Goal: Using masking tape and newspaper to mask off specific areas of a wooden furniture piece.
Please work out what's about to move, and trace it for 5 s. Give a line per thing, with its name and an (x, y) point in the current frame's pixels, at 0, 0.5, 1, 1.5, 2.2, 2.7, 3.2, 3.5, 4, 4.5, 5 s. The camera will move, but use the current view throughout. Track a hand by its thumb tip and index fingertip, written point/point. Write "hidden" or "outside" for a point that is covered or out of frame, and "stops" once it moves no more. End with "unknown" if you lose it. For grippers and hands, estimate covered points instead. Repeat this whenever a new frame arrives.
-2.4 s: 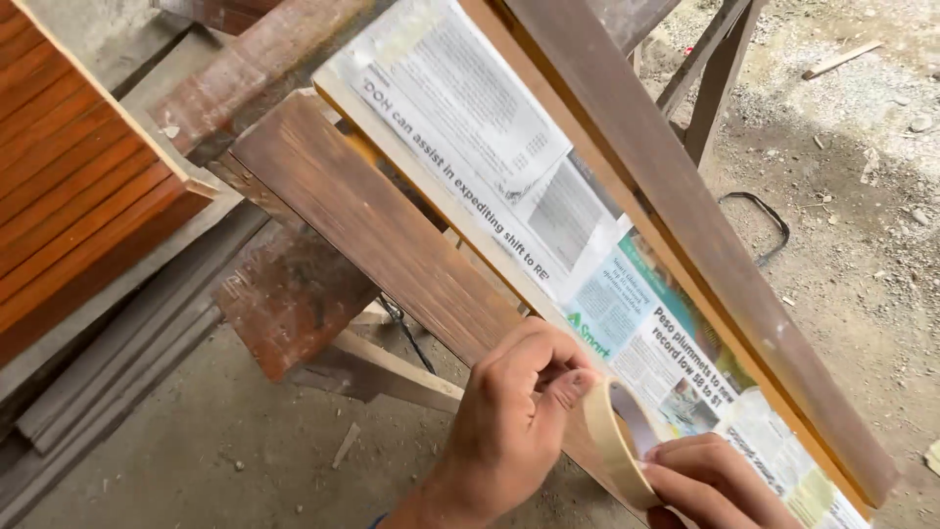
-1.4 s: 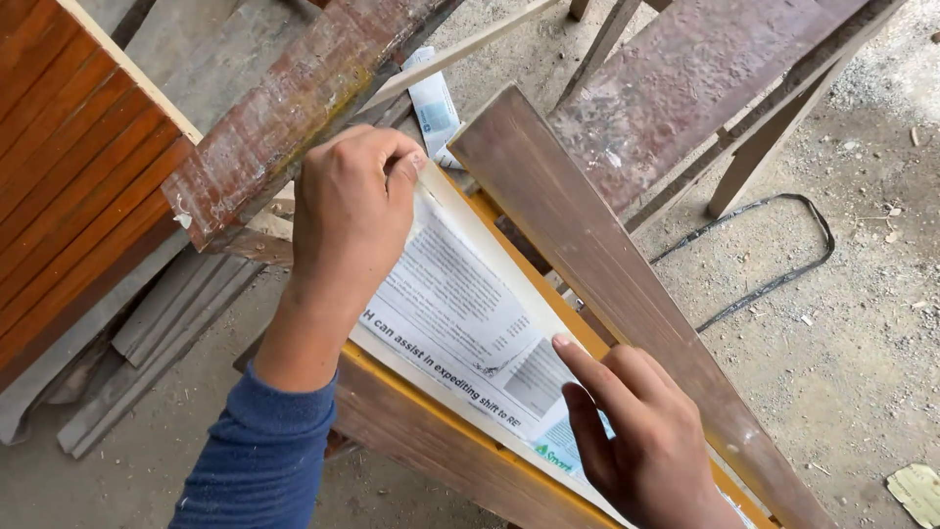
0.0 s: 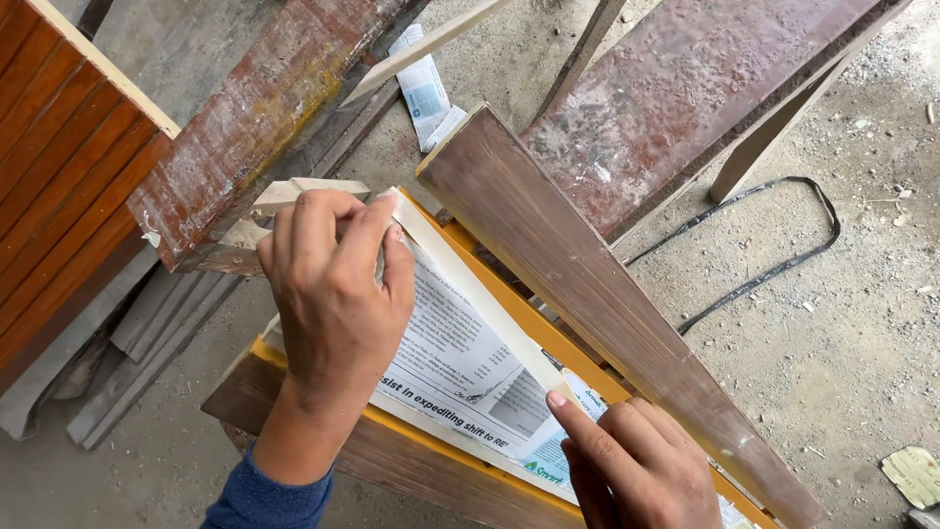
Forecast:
roll of beige masking tape: hidden hidden (621, 389) (613, 388) (639, 406) (655, 386) (620, 373) (617, 365) (611, 364) (600, 364) (599, 357)
left hand: (396, 232)/(391, 202) (399, 200)/(392, 202) (414, 201)/(400, 189) (419, 204)/(401, 182) (432, 208)/(404, 177) (433, 208)/(402, 176) (436, 214)/(397, 172) (441, 220)/(397, 169) (458, 245)/(390, 157) (457, 253)/(379, 155) (466, 264)/(370, 148)
right hand: (565, 445)/(553, 392) (567, 457)/(545, 383) (604, 424)/(573, 352) (584, 426)/(564, 353) (625, 451)/(593, 374) (620, 436)/(595, 362) (583, 413)/(567, 343) (581, 401)/(564, 335) (575, 402)/(558, 334) (564, 400)/(550, 332) (560, 394)/(546, 326)

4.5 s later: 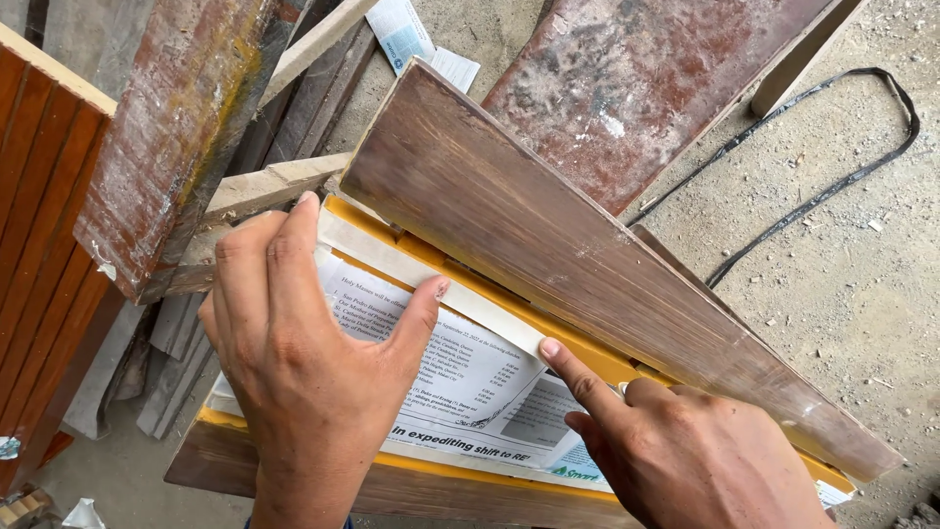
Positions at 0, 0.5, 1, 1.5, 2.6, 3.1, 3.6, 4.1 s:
roll of beige masking tape: (626, 391) (624, 383) (616, 387) (629, 374) (679, 366) (679, 359) (715, 385) (699, 381)
left hand: (433, 296)/(308, 201) (446, 306)/(293, 197) (450, 310)/(280, 201) (501, 318)/(381, 254) (545, 364)/(556, 327) (553, 356)/(567, 324) (606, 378)/(611, 335) (617, 381)/(626, 334)
right hand: (584, 436)/(564, 352) (578, 429)/(559, 345) (575, 429)/(550, 349) (577, 422)/(552, 338) (658, 420)/(622, 344) (651, 418)/(616, 333) (693, 449)/(673, 365) (688, 443)/(652, 355)

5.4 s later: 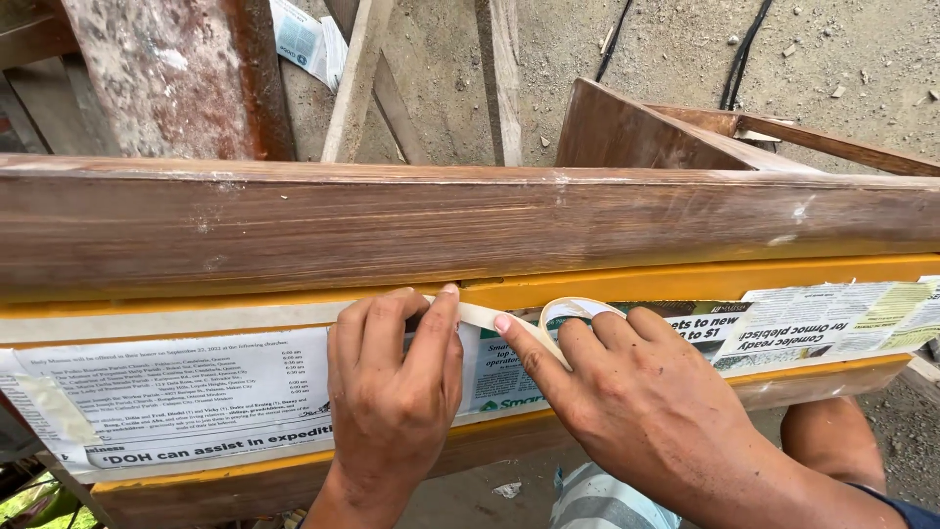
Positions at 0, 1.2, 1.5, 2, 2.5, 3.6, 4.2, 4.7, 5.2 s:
roll of beige masking tape: (582, 325) (575, 325) (565, 310) (563, 301) (565, 295) (599, 274) (584, 297) (607, 271) (603, 268)
left hand: (448, 322)/(446, 286) (449, 335)/(436, 299) (445, 330)/(432, 294) (442, 327)/(435, 290) (445, 331)/(442, 289) (468, 316)/(470, 270) (489, 324)/(489, 274) (488, 318)/(492, 261) (521, 319)/(522, 264)
right hand: (573, 386)/(514, 315) (589, 402)/(524, 309) (580, 391)/(518, 292) (569, 415)/(514, 287) (564, 409)/(513, 279) (614, 321)/(545, 265) (608, 352)/(540, 293) (619, 310)/(549, 259) (600, 319)/(553, 257)

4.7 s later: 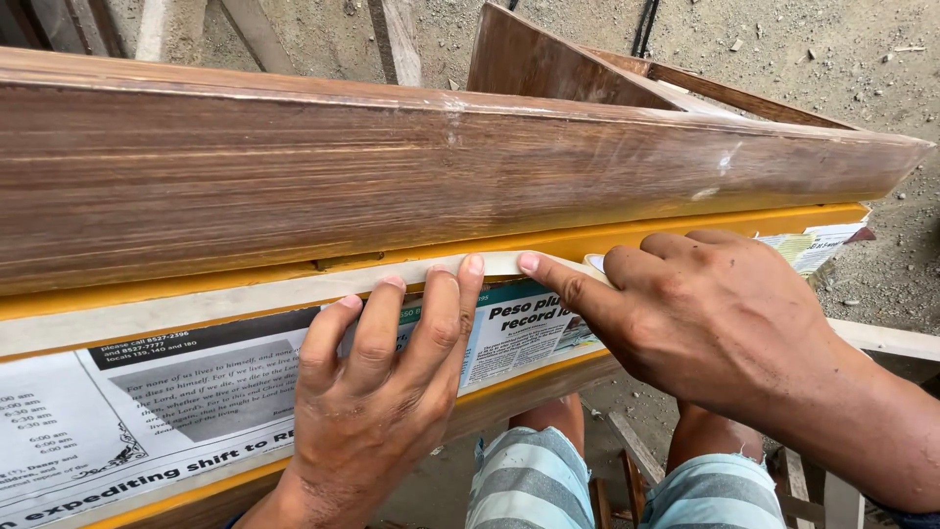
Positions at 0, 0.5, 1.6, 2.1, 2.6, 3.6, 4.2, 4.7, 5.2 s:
roll of beige masking tape: (599, 269) (596, 266) hidden (706, 277) (703, 272) (697, 263) (693, 257) (691, 267) (722, 251)
left hand: (455, 330)/(463, 259) (496, 329)/(500, 261) (529, 321)/(548, 248) (546, 321)/(571, 254) (539, 313)/(567, 250) (565, 318)/(589, 247) (567, 311)/(592, 245) (589, 320)/(613, 252) (592, 305)/(623, 244)
right hand: (609, 316)/(529, 251) (588, 327)/(535, 250) (620, 301)/(581, 248) (671, 334)/(632, 272) (650, 286)/(617, 246) (671, 317)/(631, 253) (672, 297)/(633, 240) (687, 318)/(655, 256) (718, 300)/(666, 242)

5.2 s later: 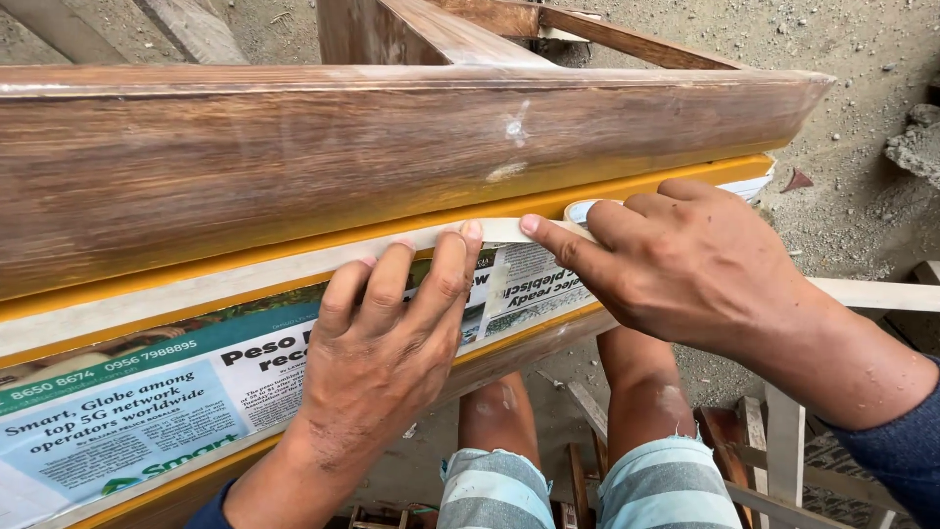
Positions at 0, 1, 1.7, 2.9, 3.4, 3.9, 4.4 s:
roll of beige masking tape: (589, 217) (574, 220) (607, 216) (601, 216) (654, 228) (627, 206) (616, 206)
left hand: (445, 301)/(461, 228) (476, 294)/(487, 221) (482, 292)/(499, 218) (489, 296)/(504, 221) (482, 299)/(504, 220) (487, 290)/(514, 211) (516, 286)/(536, 209)
right hand: (597, 272)/(526, 216) (604, 270)/(535, 214) (617, 260)/(544, 206) (599, 266)/(544, 207) (647, 281)/(583, 227) (618, 257)/(568, 204) (608, 258)/(573, 206)

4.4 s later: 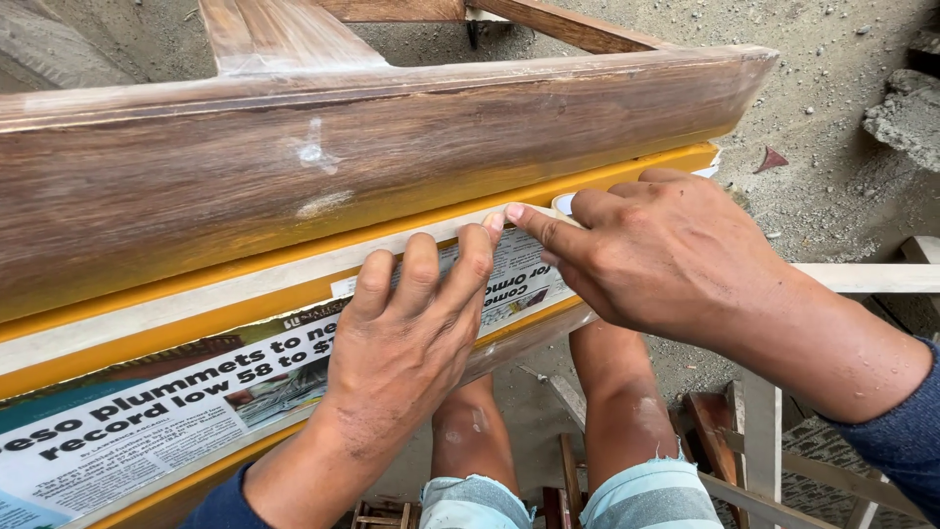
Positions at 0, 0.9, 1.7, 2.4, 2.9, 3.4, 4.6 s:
roll of beige masking tape: (570, 207) (612, 201) (630, 211) (647, 187) (652, 185) (698, 171) (696, 194)
left hand: (465, 299)/(478, 216) (490, 290)/(511, 209) (520, 282)/(537, 206) (537, 268)/(557, 194) (551, 269)/(573, 193) (563, 262)/(588, 186) (592, 262)/(608, 200)
right hand: (564, 263)/(524, 208) (605, 241)/(562, 197) (630, 267)/(593, 220) (628, 224)/(599, 185) (634, 225)/(605, 188) (675, 217)/(637, 180) (689, 236)/(694, 206)

